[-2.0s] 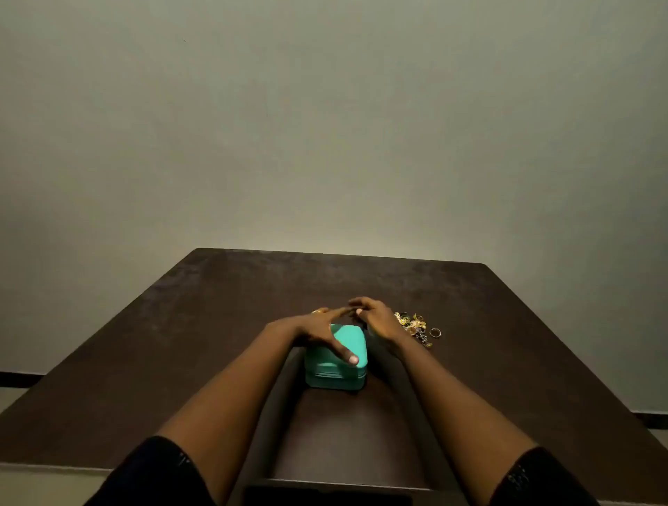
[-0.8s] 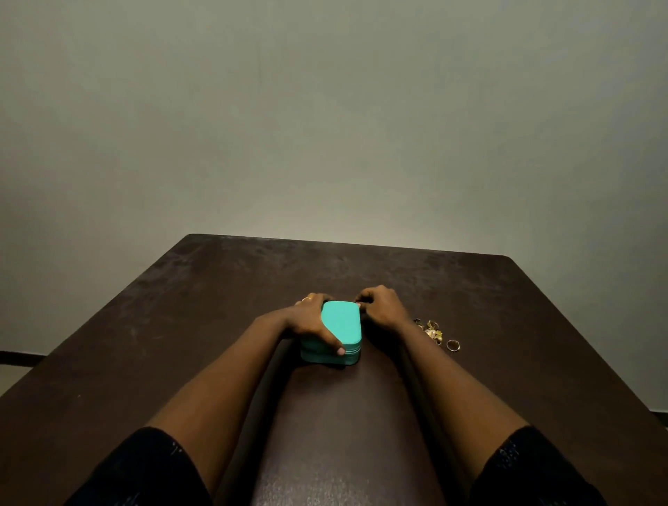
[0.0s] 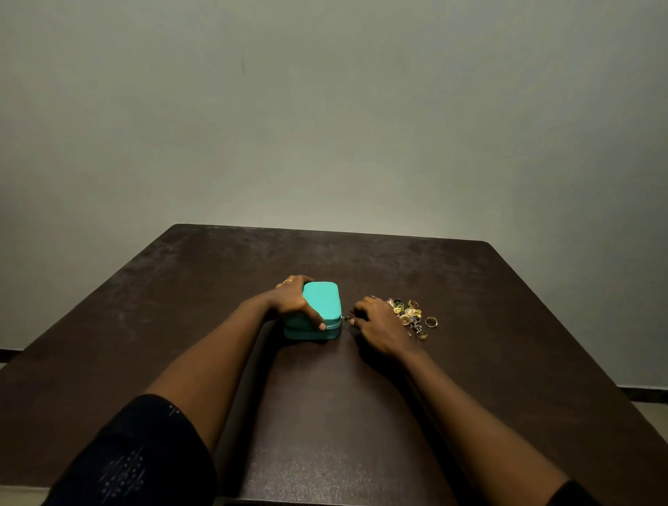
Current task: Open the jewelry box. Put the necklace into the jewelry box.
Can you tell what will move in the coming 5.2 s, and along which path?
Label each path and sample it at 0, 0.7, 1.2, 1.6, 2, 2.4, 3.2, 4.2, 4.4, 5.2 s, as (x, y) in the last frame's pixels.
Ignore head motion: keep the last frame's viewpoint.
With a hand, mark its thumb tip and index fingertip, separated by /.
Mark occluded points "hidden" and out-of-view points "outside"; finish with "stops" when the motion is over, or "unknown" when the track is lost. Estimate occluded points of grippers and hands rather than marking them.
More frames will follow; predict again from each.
turquoise jewelry box: (314, 311) (295, 309) (291, 307) (292, 308) (293, 313) (292, 312) stops
left hand: (327, 325)/(312, 282) (310, 316)/(290, 273) (300, 322)/(269, 329) (294, 329)/(270, 334) (264, 324)/(256, 321) (256, 300)/(249, 294) (271, 289)/(279, 277) (269, 255)/(273, 295) (268, 269)/(279, 291) (271, 276)/(276, 271)
right hand: (353, 312)/(353, 309) (292, 337)/(295, 330) (302, 336)/(302, 294) (301, 337)/(303, 296) (302, 342)/(304, 298) (303, 340)/(304, 299) (301, 338)/(301, 298) (304, 351)/(316, 284) (306, 351)/(315, 285) (313, 279)/(315, 277)

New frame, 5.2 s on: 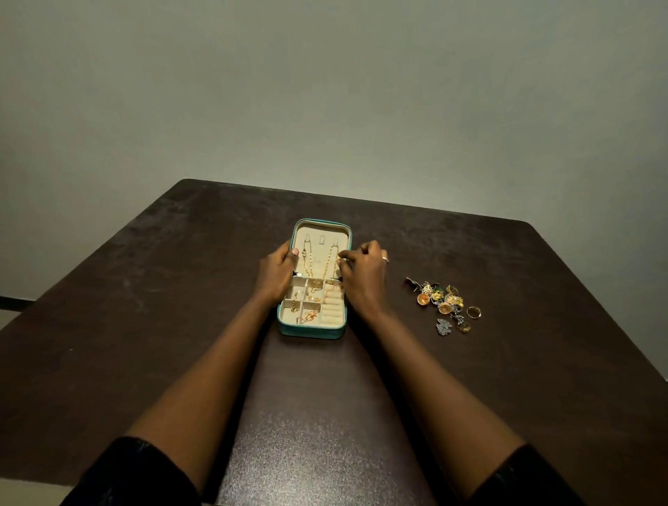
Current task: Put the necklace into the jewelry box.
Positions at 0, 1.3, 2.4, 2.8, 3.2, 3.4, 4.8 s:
gold twisted chain necklace: (320, 266) (319, 252) (320, 236) (327, 197) (337, 200) (340, 187) (426, 182)
left hand: (295, 248)/(299, 242) (296, 248)/(302, 239) (326, 220)/(325, 204) (317, 213)/(321, 204) (308, 215)/(308, 210) (307, 198)/(307, 196) (420, 127)/(433, 133)
right hand: (343, 255)/(344, 252) (327, 212)/(323, 216) (336, 189)/(330, 183) (346, 170)/(336, 162) (364, 153)/(356, 143) (383, 144)/(380, 132) (419, 257)/(413, 256)

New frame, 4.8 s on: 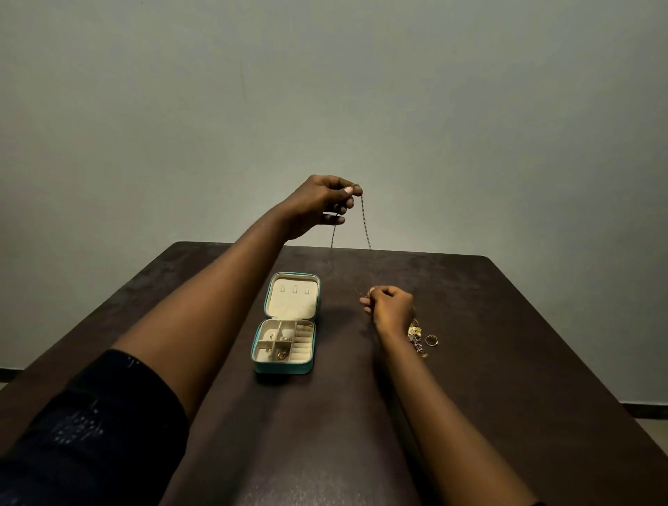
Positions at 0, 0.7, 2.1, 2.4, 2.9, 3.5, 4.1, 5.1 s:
gold twisted chain necklace: (364, 232) (366, 298) (368, 320) (368, 318) (366, 324) stops
thin gold necklace with ring pendant: (281, 354) (281, 354) (281, 354) (281, 354) (281, 354) (281, 354) hidden (289, 317)
left hand: (351, 192)/(361, 195) (353, 249)/(357, 252) (363, 285)/(366, 282) (361, 285)/(365, 280) (331, 278)/(330, 272) (298, 308)/(290, 305) (290, 354)/(284, 331) (293, 300)/(294, 311)
right hand: (373, 293)/(366, 293) (367, 347)/(351, 337) (360, 390)/(358, 388) (367, 376)/(358, 383) (352, 360)/(351, 363) (296, 332)/(295, 326) (301, 332)/(301, 332) (299, 324)/(286, 311)

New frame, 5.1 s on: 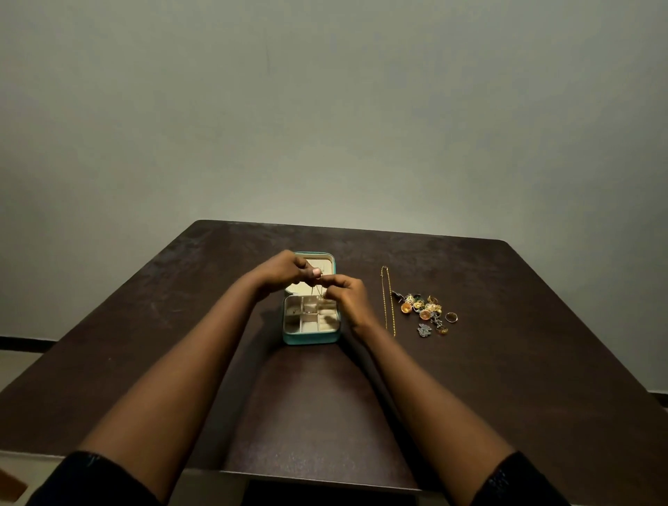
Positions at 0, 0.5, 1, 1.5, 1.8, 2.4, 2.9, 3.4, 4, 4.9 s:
thin gold necklace with ring pendant: (317, 289) (324, 265) (341, 260) (357, 257) (363, 250) (381, 258) (396, 286) (376, 291) (377, 296) (380, 298)
left hand: (321, 273)/(322, 284) (319, 255)/(328, 265) (294, 241)/(300, 246) (311, 244)/(313, 254) (305, 250)/(313, 252) (337, 282)/(339, 283) (381, 325)/(382, 324) (378, 325)/(369, 326) (384, 330)/(372, 327) (386, 346)/(368, 328)
right hand: (325, 297)/(313, 284) (335, 267)/(331, 266) (372, 256)/(375, 258) (397, 254)/(398, 256) (412, 246)/(410, 237) (417, 231)/(415, 223) (401, 246)/(396, 242) (370, 255)/(365, 255) (376, 259)/(377, 256) (375, 263)/(375, 259)

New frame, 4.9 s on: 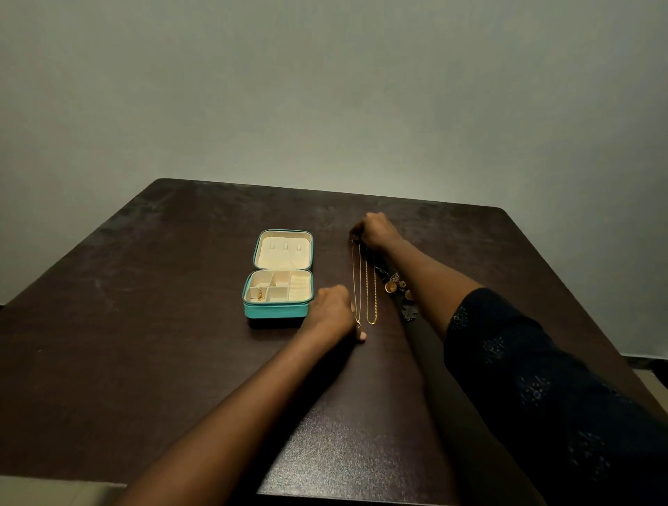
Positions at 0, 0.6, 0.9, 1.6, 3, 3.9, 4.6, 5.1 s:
gold beaded necklace with pendant: (259, 296) hidden hidden hidden (281, 245) (325, 225) (352, 242) (345, 246)
left hand: (365, 332)/(347, 310) (290, 265)/(296, 268) (255, 276)/(249, 263) (262, 302)/(254, 285) (287, 228)/(288, 230) (276, 221)/(286, 221) (299, 209)/(307, 205) (313, 199)/(316, 205)
right hand: (358, 234)/(359, 228) (324, 242)/(318, 234) (287, 265)/(283, 259) (282, 283)/(277, 277) (303, 208)/(289, 211) (384, 185)/(373, 182) (400, 271)/(399, 274) (362, 289)/(363, 287)

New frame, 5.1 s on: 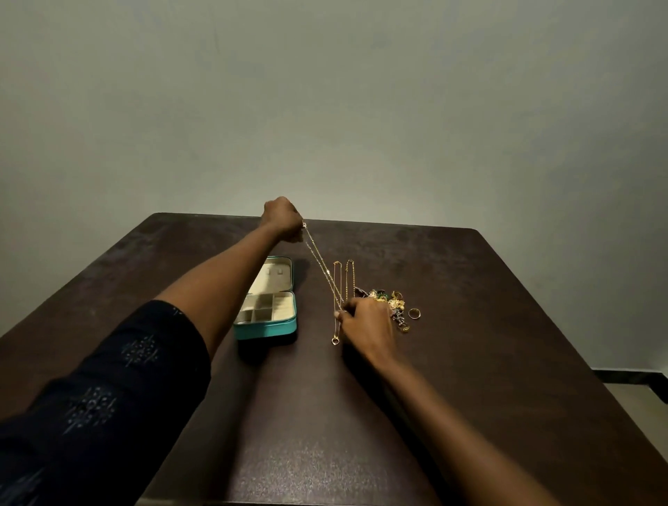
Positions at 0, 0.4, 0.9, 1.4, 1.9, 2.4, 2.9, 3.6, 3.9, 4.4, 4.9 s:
gold beaded necklace with pendant: (324, 268) (313, 288) (321, 292) (325, 294) (324, 294) (326, 287) stops
left hand: (294, 227)/(298, 232) (303, 244)/(301, 249) (323, 261)/(321, 254) (327, 256)/(329, 254) (321, 256)/(325, 252) (259, 244)/(258, 244) (249, 261)/(253, 271) (252, 266)/(251, 262) (313, 300)/(319, 289) (354, 343)/(353, 330) (355, 336)/(352, 324)
right hand: (339, 306)/(341, 305) (318, 333)/(323, 325) (317, 341)/(316, 357) (308, 370)/(311, 363) (316, 340)/(314, 362) (304, 304)/(303, 310) (291, 317)/(289, 319) (293, 305)/(296, 318) (353, 275)/(357, 276) (356, 262)/(357, 260) (355, 256)/(348, 256)

